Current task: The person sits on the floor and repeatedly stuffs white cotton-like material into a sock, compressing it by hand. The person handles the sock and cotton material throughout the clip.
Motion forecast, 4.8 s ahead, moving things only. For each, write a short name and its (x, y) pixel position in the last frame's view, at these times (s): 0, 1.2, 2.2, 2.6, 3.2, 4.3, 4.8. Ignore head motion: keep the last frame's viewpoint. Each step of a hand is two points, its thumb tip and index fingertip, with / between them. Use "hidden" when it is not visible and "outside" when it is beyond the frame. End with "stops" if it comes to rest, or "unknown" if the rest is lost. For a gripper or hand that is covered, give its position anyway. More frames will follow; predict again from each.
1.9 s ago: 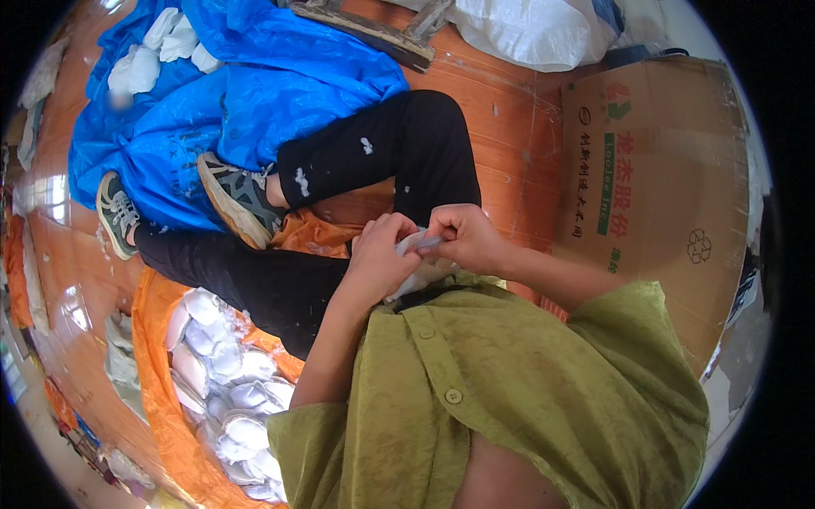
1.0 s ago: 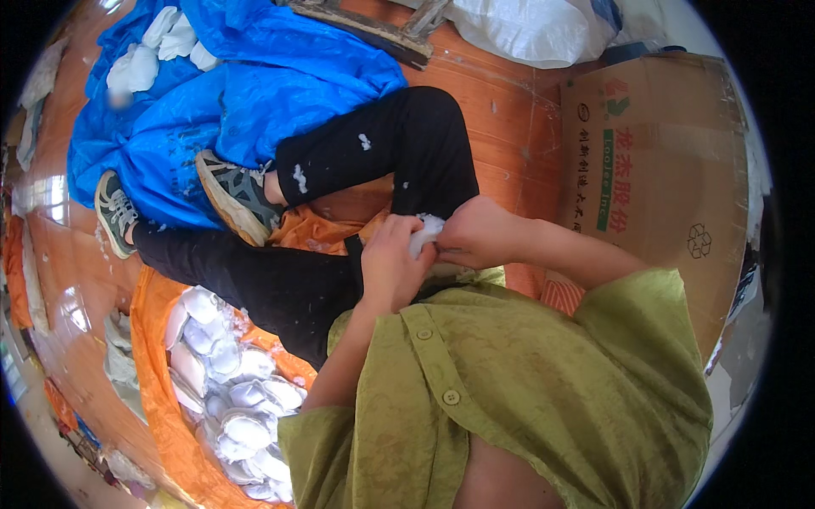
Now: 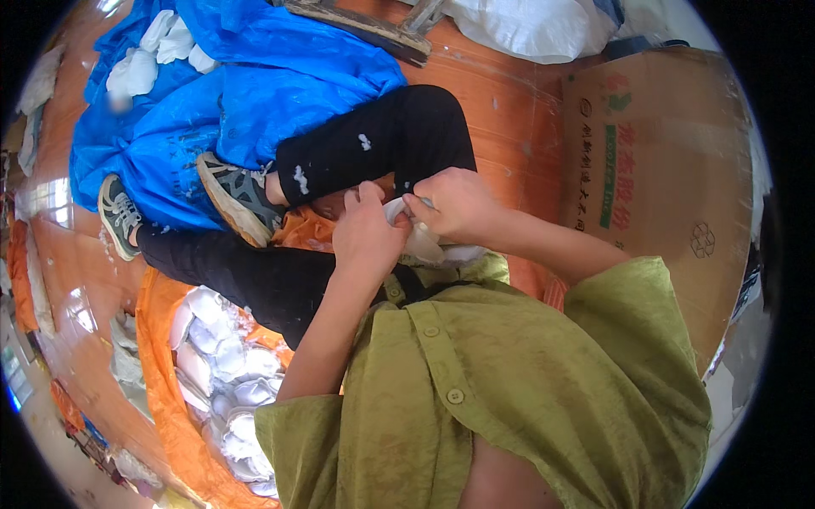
white and gray sock-like plush fabric: (420, 235) (427, 253) (435, 269) (432, 264) (436, 265) (435, 247) (435, 255)
left hand: (395, 213)/(382, 198) (417, 244)/(404, 236) (416, 268)/(413, 241) (416, 262)/(409, 230) (424, 250)/(416, 233) (427, 232)/(412, 218) (404, 233)/(398, 240)
right hand: (408, 201)/(424, 210) (427, 264)/(433, 233) (433, 286)/(436, 257) (435, 278)/(433, 247) (448, 255)/(447, 237) (455, 233)/(453, 229) (444, 247)/(444, 238)

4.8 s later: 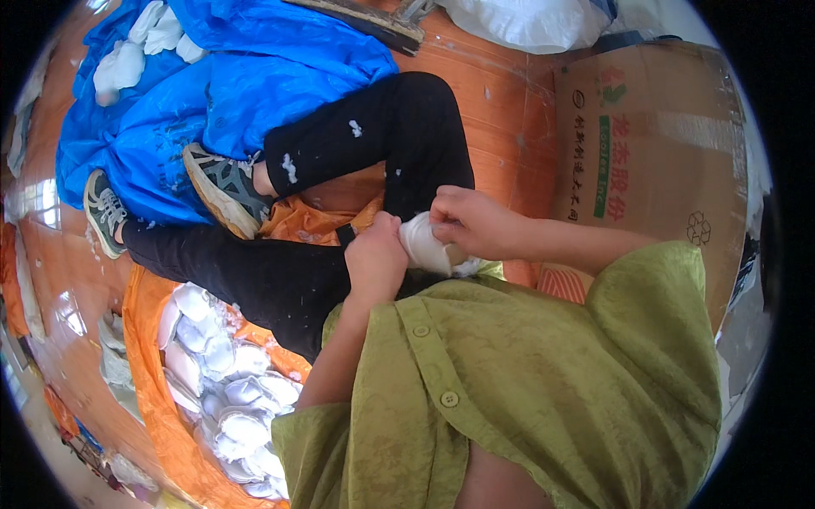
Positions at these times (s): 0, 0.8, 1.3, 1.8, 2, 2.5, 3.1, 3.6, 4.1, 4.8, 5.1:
white and gray sock-like plush fabric: (429, 244) (423, 233) (426, 234) (436, 227) (437, 227) (432, 248) (433, 246) (436, 252) (435, 245) (434, 240) (367, 204)
left hand: (397, 222)/(391, 229) (402, 198)/(401, 209) (405, 199)/(412, 210) (447, 221)/(412, 203) (448, 220)/(416, 204) (420, 233)/(421, 224) (424, 246)/(431, 211) (418, 258)/(425, 229) (417, 249)/(424, 224) (409, 240)/(414, 215) (347, 210)/(338, 193)
right hand: (439, 236)/(439, 226) (426, 211)/(435, 211) (450, 224)/(448, 212) (446, 207)/(443, 206) (437, 206)/(442, 213) (433, 236)/(443, 237) (441, 246)/(447, 250) (490, 284)/(492, 293) (490, 307)/(492, 315) (497, 308)/(499, 314) (503, 301)/(506, 306)

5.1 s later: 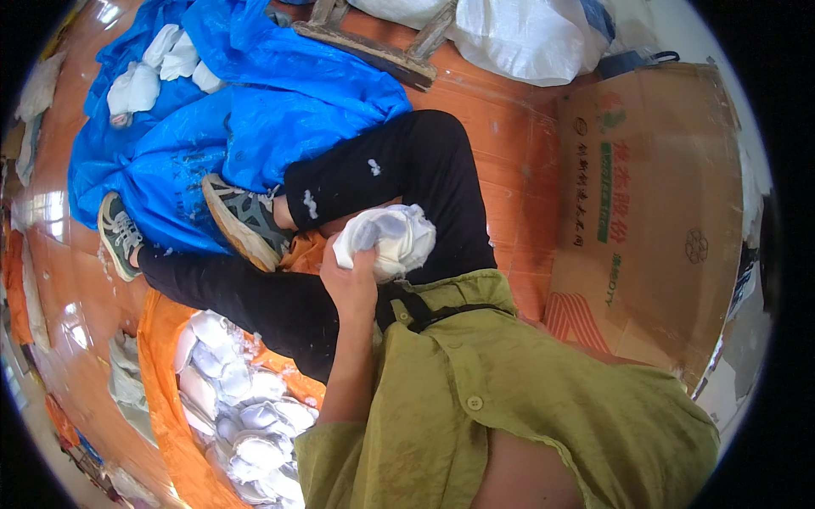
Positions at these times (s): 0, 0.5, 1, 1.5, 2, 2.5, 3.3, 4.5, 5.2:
white and gray sock-like plush fabric: (387, 241) (400, 244) (395, 264) (406, 272) (391, 288) (418, 301) (397, 312) (394, 344) (401, 270)
left hand: (369, 247)/(359, 230) (391, 258)/(376, 244) (377, 263)/(384, 235) (379, 255)/(389, 244) (390, 258)/(396, 273) (401, 265)/(395, 263) (393, 325)/(398, 306) (378, 319)/(378, 299) (383, 288)/(371, 272)
right hand: (513, 326)/(516, 330) (408, 245)/(407, 203) (415, 237)/(399, 239) (419, 269)/(398, 240) (393, 300)/(410, 281) (401, 266)/(413, 288) (411, 338)/(438, 327) (424, 347)/(422, 338) (405, 280)/(385, 234)

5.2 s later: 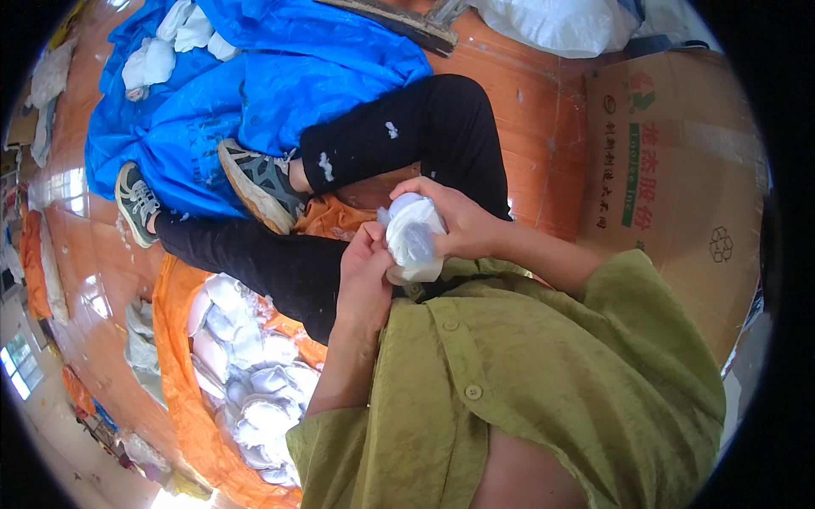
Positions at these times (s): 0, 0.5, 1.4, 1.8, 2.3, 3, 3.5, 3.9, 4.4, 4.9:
white and gray sock-like plush fabric: (414, 237) (425, 277) (414, 286) (403, 282) (398, 308) (391, 222) (405, 256) (406, 262) (412, 265) (406, 259)
left hand: (394, 254)/(382, 237) (400, 272)/(394, 249) (397, 288)/(387, 263) (378, 274)/(375, 249) (378, 298)/(382, 272) (339, 250)/(327, 234) (378, 252)/(369, 248) (387, 260)/(376, 248) (375, 240)/(382, 249) (379, 248)/(382, 250)
right hand: (417, 247)/(398, 199) (434, 283)/(409, 251) (412, 283)/(401, 258) (402, 274)/(399, 255) (396, 307)/(395, 296) (400, 202)/(392, 205) (394, 239)/(402, 234) (397, 237)/(402, 241) (403, 239)/(405, 233) (402, 262)/(421, 250)

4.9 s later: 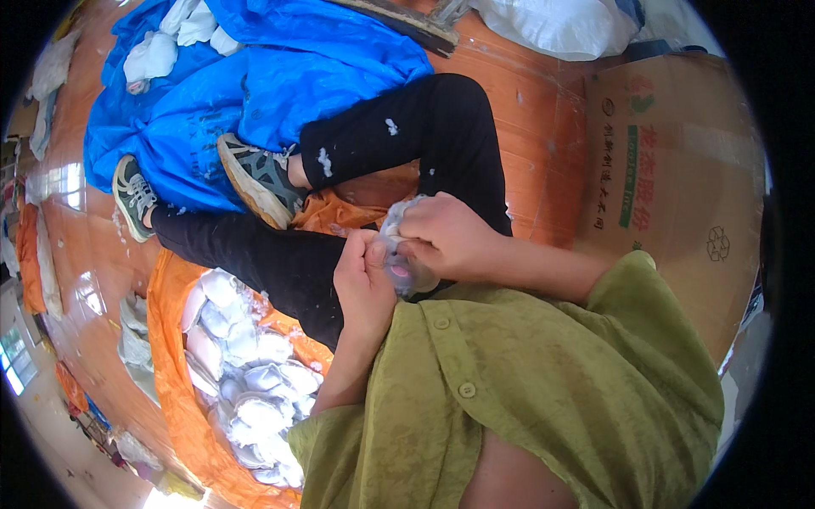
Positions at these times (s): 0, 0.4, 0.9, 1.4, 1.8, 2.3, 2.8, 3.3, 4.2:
white and gray sock-like plush fabric: (405, 253) (411, 251) (415, 269) (412, 248) (411, 250) (411, 252) (409, 261) (417, 257) (384, 225)
left hand: (378, 242)/(381, 244) (398, 245)/(395, 246) (373, 236)/(394, 244) (405, 239)/(393, 231) (404, 234)/(398, 231) (407, 240)/(396, 223) (406, 248)/(394, 230) (412, 240)/(412, 236) (331, 183)/(348, 181)
right hand: (401, 256)/(420, 244) (413, 232)/(413, 226) (423, 250)/(420, 242) (417, 224)/(415, 205) (419, 231)/(414, 222) (417, 234)/(420, 232) (416, 239)/(418, 229) (421, 237)/(423, 243) (396, 234)/(380, 214)

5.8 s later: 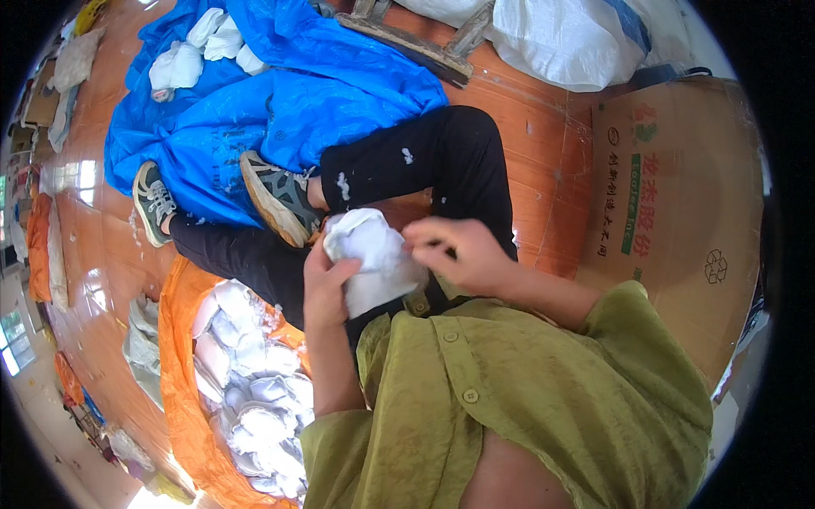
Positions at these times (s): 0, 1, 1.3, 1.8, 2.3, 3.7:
white and gray sock-like plush fabric: (372, 260) (411, 271) (425, 271) (429, 274) (431, 279) (410, 245)
left hand: (358, 261)/(354, 221) (396, 265)/(389, 258) (418, 274)/(406, 258) (400, 266)/(393, 260) (414, 279)/(406, 260) (422, 280)/(386, 216)
right hand: (416, 260)/(408, 230) (414, 276)/(413, 244) (414, 253)/(416, 241) (430, 248)/(418, 244) (426, 255)/(435, 247) (412, 253)/(443, 270)

